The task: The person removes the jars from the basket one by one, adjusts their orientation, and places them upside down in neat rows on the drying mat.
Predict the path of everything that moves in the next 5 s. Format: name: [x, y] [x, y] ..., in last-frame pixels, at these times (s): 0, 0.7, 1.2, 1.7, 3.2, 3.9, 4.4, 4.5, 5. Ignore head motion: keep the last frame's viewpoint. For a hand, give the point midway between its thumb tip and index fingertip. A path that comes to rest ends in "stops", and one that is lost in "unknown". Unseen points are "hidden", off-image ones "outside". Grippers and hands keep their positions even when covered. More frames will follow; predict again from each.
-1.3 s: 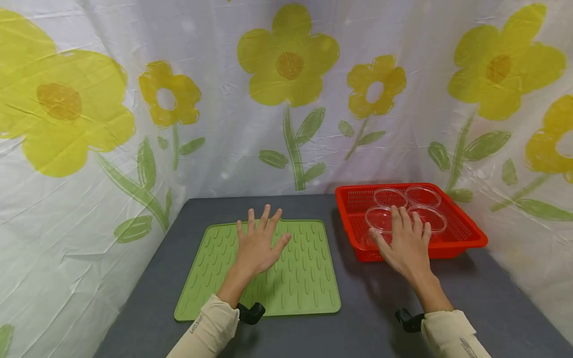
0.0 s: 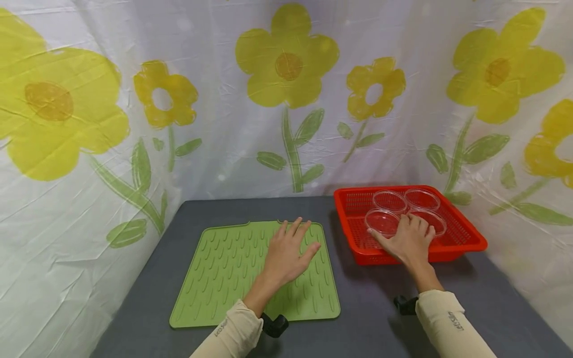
clear plastic jar: [379, 232] [379, 229] [382, 220] [383, 217] [338, 230] [324, 227] [325, 227] [325, 227] [330, 230]
left hand: [309, 232] [318, 234] [319, 232] [322, 229] [327, 232] [313, 227] [314, 228] [314, 228] [309, 224]
right hand: [381, 224] [379, 221] [382, 211] [382, 207] [334, 220] [336, 230] [328, 231] stops

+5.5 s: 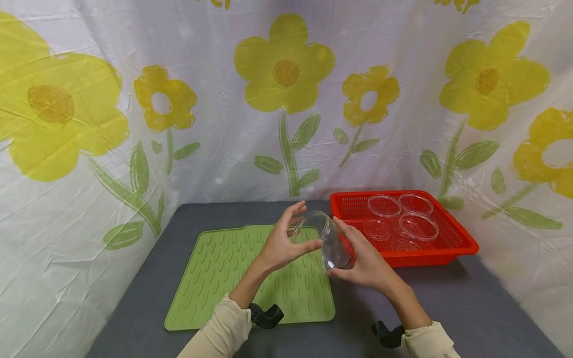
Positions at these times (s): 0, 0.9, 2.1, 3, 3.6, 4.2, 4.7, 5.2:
clear plastic jar: [321, 240] [318, 244] [312, 242] [312, 244] [310, 250] [309, 252] [308, 251] [301, 243]
left hand: [307, 218] [312, 227] [287, 219] [285, 220] [311, 251] [309, 255] [307, 255] [291, 245]

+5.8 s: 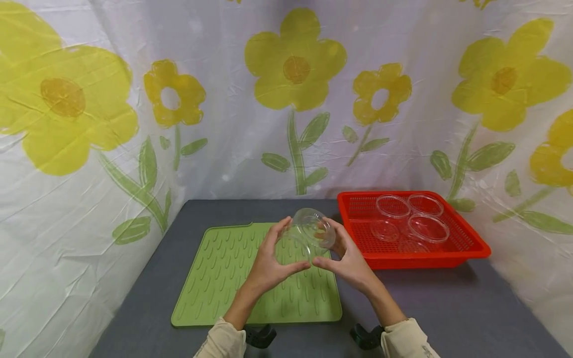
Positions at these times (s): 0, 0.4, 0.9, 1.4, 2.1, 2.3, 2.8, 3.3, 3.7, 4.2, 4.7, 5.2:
clear plastic jar: [306, 239] [301, 236] [289, 236] [269, 232] [242, 231] [238, 232] [228, 234] stops
left hand: [294, 240] [288, 238] [249, 236] [210, 253] [206, 269] stops
right hand: [312, 238] [304, 232] [292, 228] [272, 224] [242, 221] [239, 221] [228, 225] [227, 226] [233, 221] [254, 218] [290, 209] [331, 208]

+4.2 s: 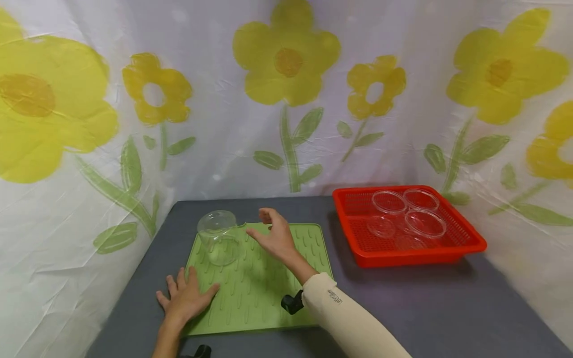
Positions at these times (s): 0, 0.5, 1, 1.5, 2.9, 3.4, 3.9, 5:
clear plastic jar: [418, 234] [418, 234] [418, 234] [418, 234] [418, 234] [418, 231] [418, 230] [425, 218]
right hand: [248, 220] [286, 209] [328, 207] [371, 203] [422, 214] [419, 219] [418, 221] [428, 202]

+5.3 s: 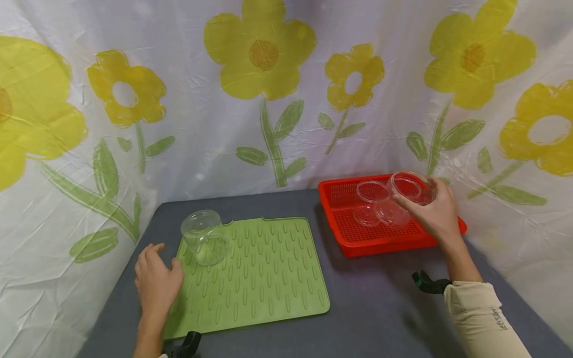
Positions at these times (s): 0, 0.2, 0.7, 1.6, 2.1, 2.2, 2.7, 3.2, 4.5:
clear plastic jar: [402, 201] [391, 199] [357, 208] [309, 228] [297, 230] [295, 230] [297, 232] [297, 234] [290, 248]
left hand: [165, 251] [188, 231] [280, 225] [299, 229] [286, 230] [283, 230] [281, 231] [278, 232] [281, 236]
right hand: [407, 184] [392, 184] [355, 195] [305, 218] [307, 221] [307, 226] [299, 234] [299, 236] [296, 248]

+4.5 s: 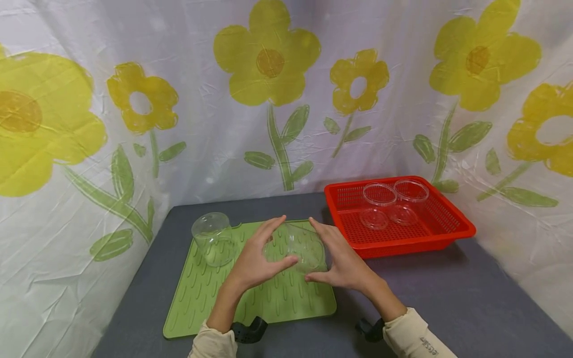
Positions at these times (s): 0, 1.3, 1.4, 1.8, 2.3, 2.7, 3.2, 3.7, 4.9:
clear plastic jar: [295, 248] [293, 245] [293, 245] [290, 248] [290, 249] [289, 247] [284, 238] [277, 236] [265, 231]
left hand: [287, 236] [266, 233] [267, 233] [286, 248] [290, 251] [285, 248] [273, 241] [251, 236] [187, 273]
right hand: [302, 249] [305, 240] [305, 240] [299, 242] [292, 243] [289, 239] [288, 232] [280, 231] [266, 221]

